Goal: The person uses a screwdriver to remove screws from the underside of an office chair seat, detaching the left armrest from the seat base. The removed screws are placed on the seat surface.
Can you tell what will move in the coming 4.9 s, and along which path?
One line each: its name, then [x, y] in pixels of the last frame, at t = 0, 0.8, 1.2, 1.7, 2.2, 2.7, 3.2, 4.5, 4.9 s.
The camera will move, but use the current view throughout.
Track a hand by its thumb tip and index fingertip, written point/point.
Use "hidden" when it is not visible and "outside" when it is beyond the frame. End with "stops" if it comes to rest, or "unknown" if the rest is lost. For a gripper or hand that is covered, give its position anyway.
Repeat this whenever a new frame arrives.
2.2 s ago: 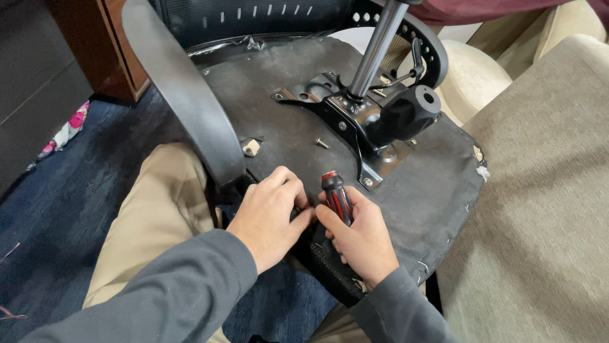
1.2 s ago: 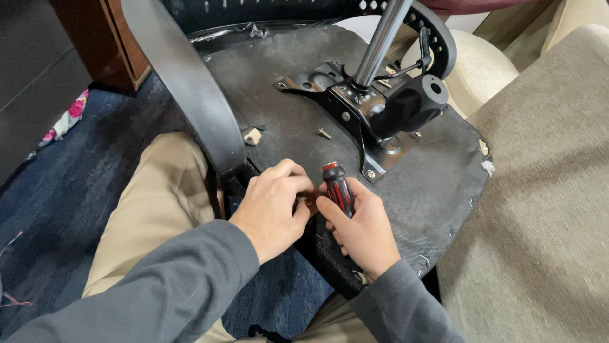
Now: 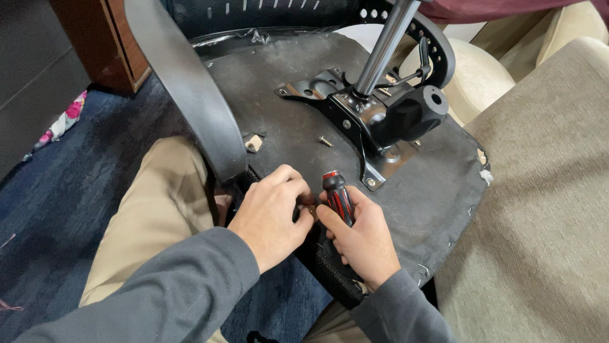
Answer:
red and black screwdriver: [344, 213] [342, 212] [342, 212] [340, 211] [334, 220] [410, 163] [392, 177] [381, 159] [378, 159]
right hand: [319, 209]/[320, 199] [318, 209]/[320, 199] [319, 209]/[319, 200] [315, 210]/[316, 201] [310, 216]/[312, 207] [422, 133]/[409, 149] [391, 163]/[386, 171] [365, 172]/[393, 139] [361, 161]/[375, 133]

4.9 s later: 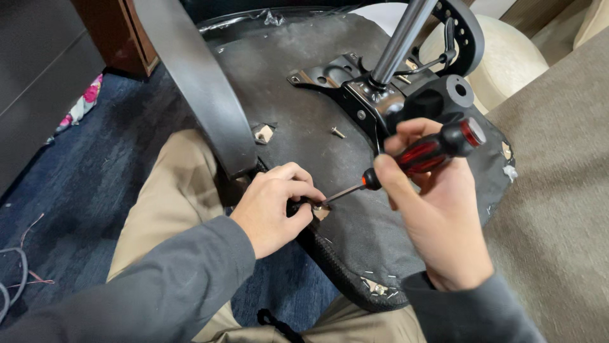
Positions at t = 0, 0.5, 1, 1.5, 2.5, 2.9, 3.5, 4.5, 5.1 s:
red and black screwdriver: [403, 163] [391, 154] [410, 177] [411, 175] [407, 175] [411, 175] [403, 172] [409, 181] [403, 180]
left hand: [309, 209]/[321, 199] [310, 207]/[321, 198] [311, 211]/[319, 206] [309, 209]/[316, 206] [311, 211]/[319, 207] [308, 211]/[325, 207] [325, 216]/[325, 207] [309, 208]/[320, 202] [306, 211]/[318, 210]
right hand: [384, 164]/[402, 133] [367, 171]/[396, 138] [387, 179]/[410, 166] [403, 188]/[411, 156] [394, 195]/[408, 158] [360, 195]/[371, 169] [351, 187]/[361, 159] [370, 189]/[392, 167] [382, 194]/[393, 170]

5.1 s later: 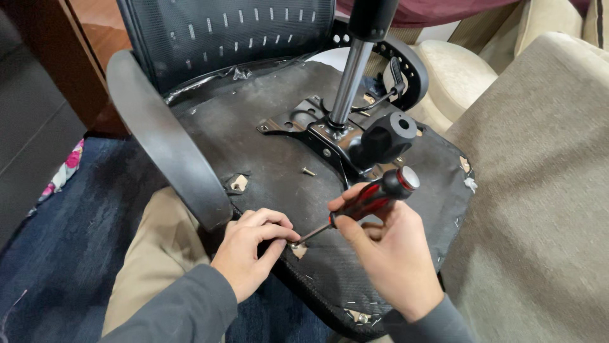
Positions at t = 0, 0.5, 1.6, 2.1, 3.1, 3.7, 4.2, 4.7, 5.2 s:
right hand: [342, 221]/[349, 199] [340, 211]/[357, 195] [349, 215]/[357, 176] [338, 226]/[343, 185] [344, 220]/[351, 178] [353, 222]/[371, 194] [342, 212]/[362, 192] [340, 209]/[361, 189] [350, 216]/[366, 195]

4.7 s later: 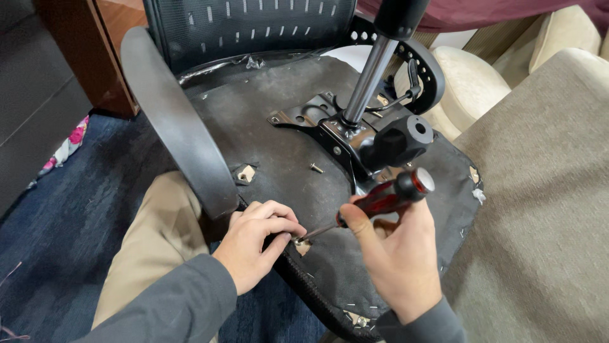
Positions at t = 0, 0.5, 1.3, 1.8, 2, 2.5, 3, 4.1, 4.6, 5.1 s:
red and black screwdriver: [368, 207] [374, 209] [367, 204] [374, 206] [373, 203] [355, 202] [366, 201] [368, 213] [363, 202] [374, 213]
right hand: [349, 208]/[372, 190] [358, 216]/[375, 196] [354, 219]/[367, 195] [352, 206]/[377, 195] [363, 212]/[369, 179] [348, 227]/[353, 193] [363, 210]/[373, 183] [348, 225]/[363, 185] [354, 220]/[365, 193] [364, 224]/[378, 201]

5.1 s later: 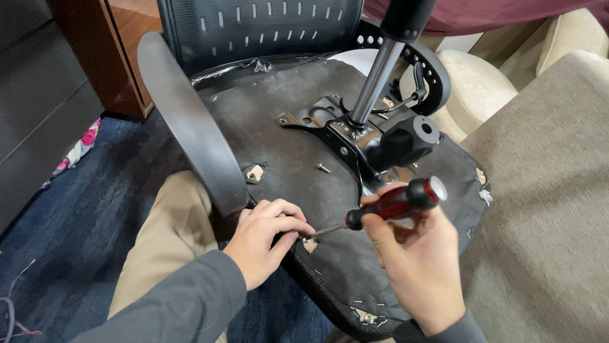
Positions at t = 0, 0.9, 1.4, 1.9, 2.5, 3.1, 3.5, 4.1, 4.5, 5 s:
red and black screwdriver: [377, 211] [378, 214] [371, 206] [378, 207] [381, 200] [373, 200] [367, 195] [375, 213] [374, 206] [377, 217]
left hand: [294, 237]/[308, 234] [292, 238]/[307, 235] [291, 237]/[307, 233] [292, 237]/[307, 233] [293, 237]/[308, 233] [291, 238]/[307, 235] [292, 239]/[307, 234] [294, 238]/[309, 228] [292, 238]/[306, 229] [321, 272]/[323, 213]
right hand: [367, 221]/[381, 199] [355, 211]/[379, 197] [345, 213]/[360, 203] [359, 213]/[372, 197] [372, 211]/[379, 184] [351, 212]/[375, 187] [351, 203]/[365, 177] [353, 220]/[377, 189] [356, 215]/[367, 191] [371, 214]/[379, 205]

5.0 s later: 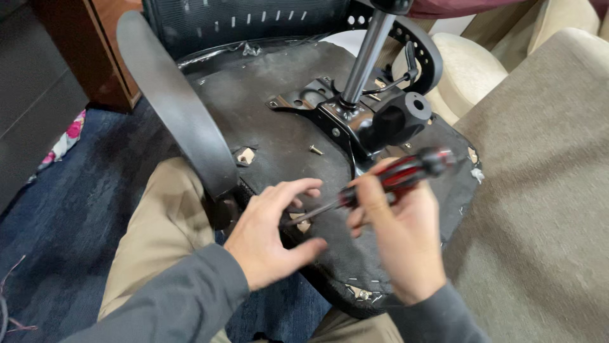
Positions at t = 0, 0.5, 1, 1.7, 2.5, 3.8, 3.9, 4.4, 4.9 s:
red and black screwdriver: [373, 188] [240, 189] [176, 186] [212, 187] [260, 97] [272, 139] [279, 135] [326, 133] [338, 140]
black office chair: [318, 131] [318, 131] [313, 122] [313, 118] [327, 118] stops
silver screw: [316, 150] [316, 150] [316, 150] [316, 150] [327, 145] [269, 149] hidden hidden hidden
left hand: [319, 244]/[318, 185] [254, 203]/[262, 199] [207, 177]/[222, 177] [241, 186]/[254, 191] [245, 110]/[247, 103] [257, 144]/[269, 141] [260, 140]/[274, 140] [280, 141]/[307, 138] [223, 131]/[238, 142]
right hand: [366, 185]/[374, 176] [295, 259]/[315, 185] [296, 251]/[299, 197] [342, 249]/[326, 205] [332, 151]/[335, 143] [278, 161]/[281, 157] [293, 158]/[292, 158] [326, 117]/[317, 121] [329, 130]/[327, 137]

